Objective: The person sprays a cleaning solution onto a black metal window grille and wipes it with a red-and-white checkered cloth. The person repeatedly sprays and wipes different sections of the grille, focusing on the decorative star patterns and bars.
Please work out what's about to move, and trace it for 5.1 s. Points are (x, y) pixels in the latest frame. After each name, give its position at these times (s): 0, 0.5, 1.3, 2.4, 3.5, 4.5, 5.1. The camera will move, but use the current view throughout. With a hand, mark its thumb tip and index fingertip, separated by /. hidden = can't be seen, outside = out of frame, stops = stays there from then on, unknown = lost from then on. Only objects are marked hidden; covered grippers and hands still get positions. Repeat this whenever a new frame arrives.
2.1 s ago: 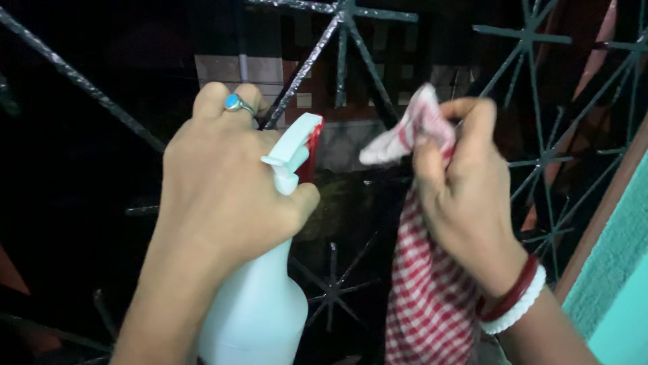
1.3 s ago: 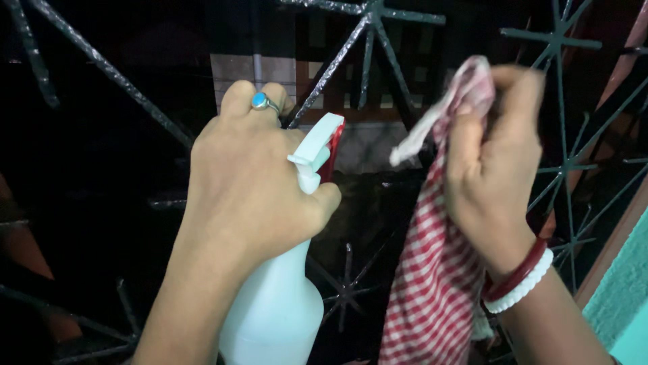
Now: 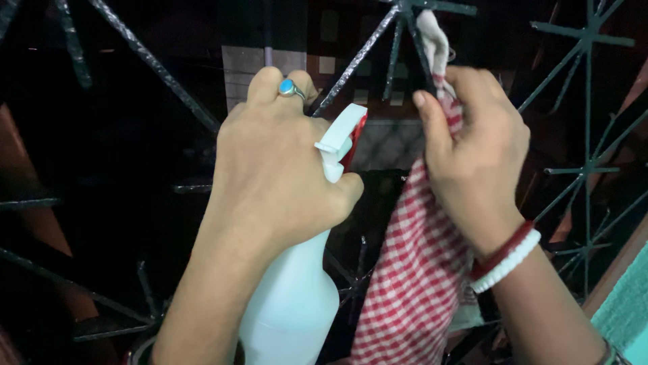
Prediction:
red-and-white checkered cloth: (417, 228) (465, 260) (439, 254) (503, 298) (529, 249) (415, 217) (404, 212)
right hand: (422, 94)/(443, 86) (492, 191)/(464, 144) (481, 179)/(493, 200) (516, 246)/(488, 189) (535, 208)/(545, 195) (405, 133)/(440, 112) (412, 107)/(430, 81)

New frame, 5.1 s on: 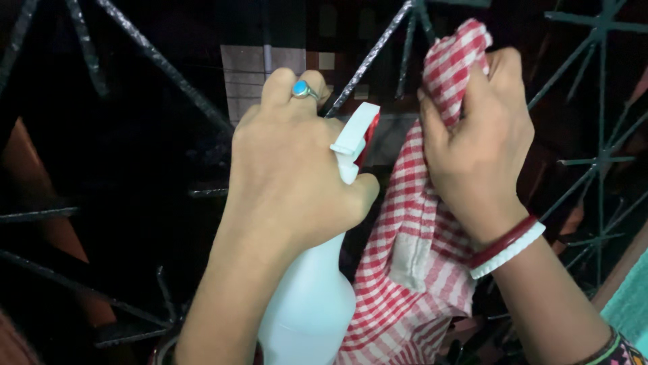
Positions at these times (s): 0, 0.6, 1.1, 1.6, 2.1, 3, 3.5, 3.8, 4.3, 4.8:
white spray bottle with red nozzle: (315, 264) (314, 266) (315, 262) (318, 267) (303, 252) (306, 245) (306, 247) (306, 250) (311, 256) (311, 258)
red-and-white checkered cloth: (420, 208) (498, 212) (489, 200) (478, 232) (481, 240) (481, 242) (470, 244) (466, 244) (449, 233) (440, 251)
left hand: (357, 181)/(340, 150) (354, 184)/(340, 153) (352, 186)/(337, 159) (360, 187)/(355, 141) (335, 186)/(322, 159) (339, 177)/(323, 153) (337, 180)/(319, 159) (333, 181)/(315, 163) (345, 183)/(332, 147) (343, 183)/(326, 156)
right hand: (424, 99)/(444, 72) (539, 113)/(554, 102) (526, 101)/(553, 74) (500, 157)/(506, 141) (498, 194)/(532, 158) (493, 181)/(500, 156) (486, 193)/(497, 175) (480, 200)/(489, 182) (448, 210)/(457, 183) (445, 199)/(454, 177)

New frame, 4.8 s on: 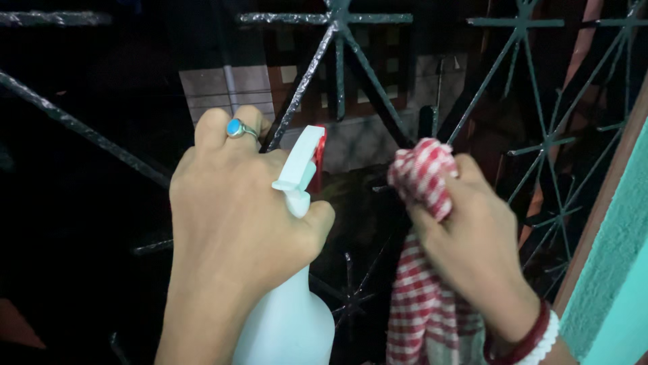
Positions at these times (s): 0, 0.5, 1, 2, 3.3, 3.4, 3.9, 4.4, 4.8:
red-and-white checkered cloth: (417, 259) (407, 265) (446, 255) (460, 245) (445, 249) (443, 250) (439, 259) (429, 255) (454, 228)
left hand: (306, 208)/(285, 182) (312, 208)/(295, 172) (298, 211)/(274, 187) (297, 225)/(280, 180) (303, 220)/(282, 186) (303, 219)/(281, 182) (298, 219)/(280, 188) (301, 218)/(275, 185) (295, 217)/(280, 184)
right hand: (413, 206)/(420, 182) (400, 223)/(406, 192) (451, 222)/(458, 196) (442, 240)/(450, 223) (436, 254)/(432, 232) (438, 258)/(440, 219) (426, 262)/(428, 241) (416, 264)/(425, 225) (438, 222)/(446, 195)

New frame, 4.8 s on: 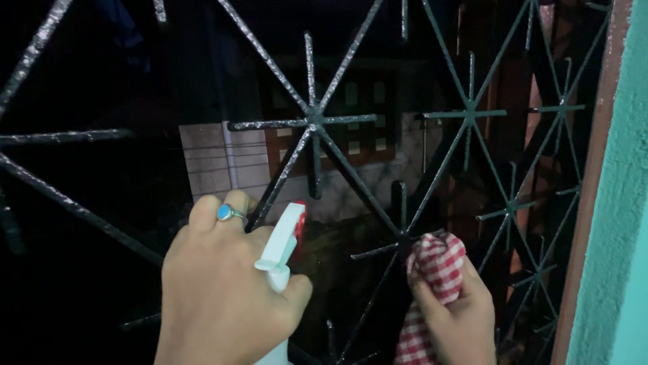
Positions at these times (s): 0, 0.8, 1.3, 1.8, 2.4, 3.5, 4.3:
red-and-white checkered cloth: (430, 286) (457, 281) (431, 281) (428, 271) (432, 276) (405, 290) (383, 312)
right hand: (416, 280)/(422, 254) (443, 268)/(455, 237) (424, 249)/(431, 234) (418, 249)/(428, 236) (413, 265)/(416, 244) (391, 283)/(386, 262) (379, 325)/(375, 293)

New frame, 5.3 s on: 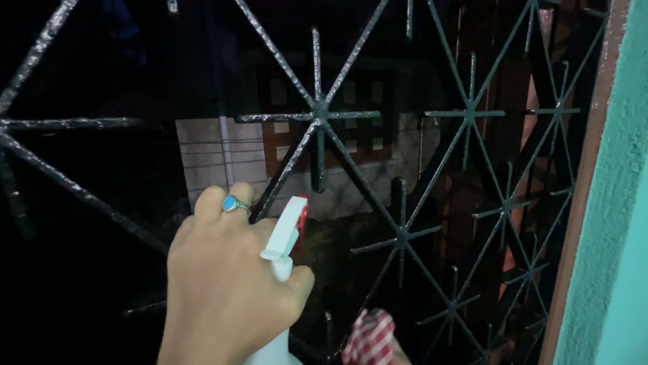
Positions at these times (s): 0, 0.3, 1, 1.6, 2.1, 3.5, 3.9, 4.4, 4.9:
white spray bottle with red nozzle: (269, 345) (265, 347) (266, 346) (267, 351) (260, 350) (252, 354) (250, 357) stops
red-and-white checkered cloth: (370, 343) (428, 299) (408, 301) (424, 289) (444, 318) (458, 324) (449, 327) (460, 318) (478, 320)
left hand: (292, 273)/(275, 245) (289, 274)/(270, 247) (293, 273)/(272, 240) (297, 278)/(273, 247) (291, 270)/(277, 246) (284, 270)/(265, 241) (282, 274)/(259, 242) stops
right hand: (371, 331)/(369, 303) (424, 302)/(426, 276) (393, 271)/(407, 264) (410, 268)/(420, 257) (431, 295)/(452, 277) (450, 282)/(456, 267) (446, 321)/(451, 291) (458, 304)/(459, 278) (476, 317)/(474, 281)

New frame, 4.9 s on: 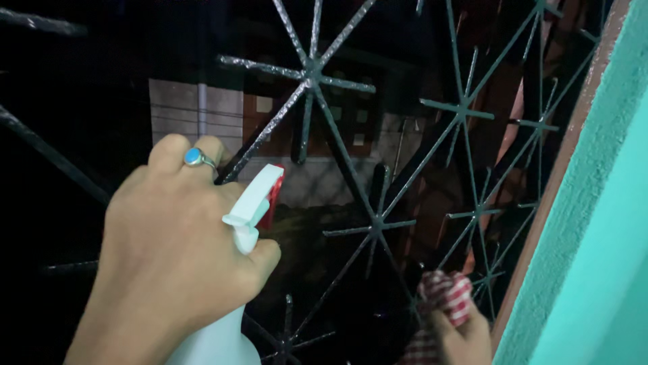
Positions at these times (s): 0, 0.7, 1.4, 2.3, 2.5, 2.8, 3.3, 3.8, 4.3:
white spray bottle with red nozzle: (217, 328) (220, 337) (326, 348) (327, 335) (329, 334) (331, 334) (331, 332) (327, 337) (328, 338)
red-and-white checkered cloth: (437, 312) (413, 326) (426, 303) (459, 289) (443, 302) (435, 309) (452, 297) (462, 293) (459, 289)
left hand: (260, 244)/(238, 205) (262, 248)/(258, 195) (336, 323)/(330, 302) (336, 340)/(327, 309) (334, 339)/(327, 308) (355, 338)/(331, 302) (339, 339)/(330, 304) (333, 336)/(322, 307) (334, 331)/(324, 304)
right hand: (436, 310)/(440, 276) (412, 285)/(422, 275) (425, 271)/(442, 254) (461, 245)/(474, 223) (444, 272)/(459, 243) (436, 298)/(440, 270) (449, 259)/(456, 233) (485, 250)/(483, 241) (472, 239)/(472, 238)

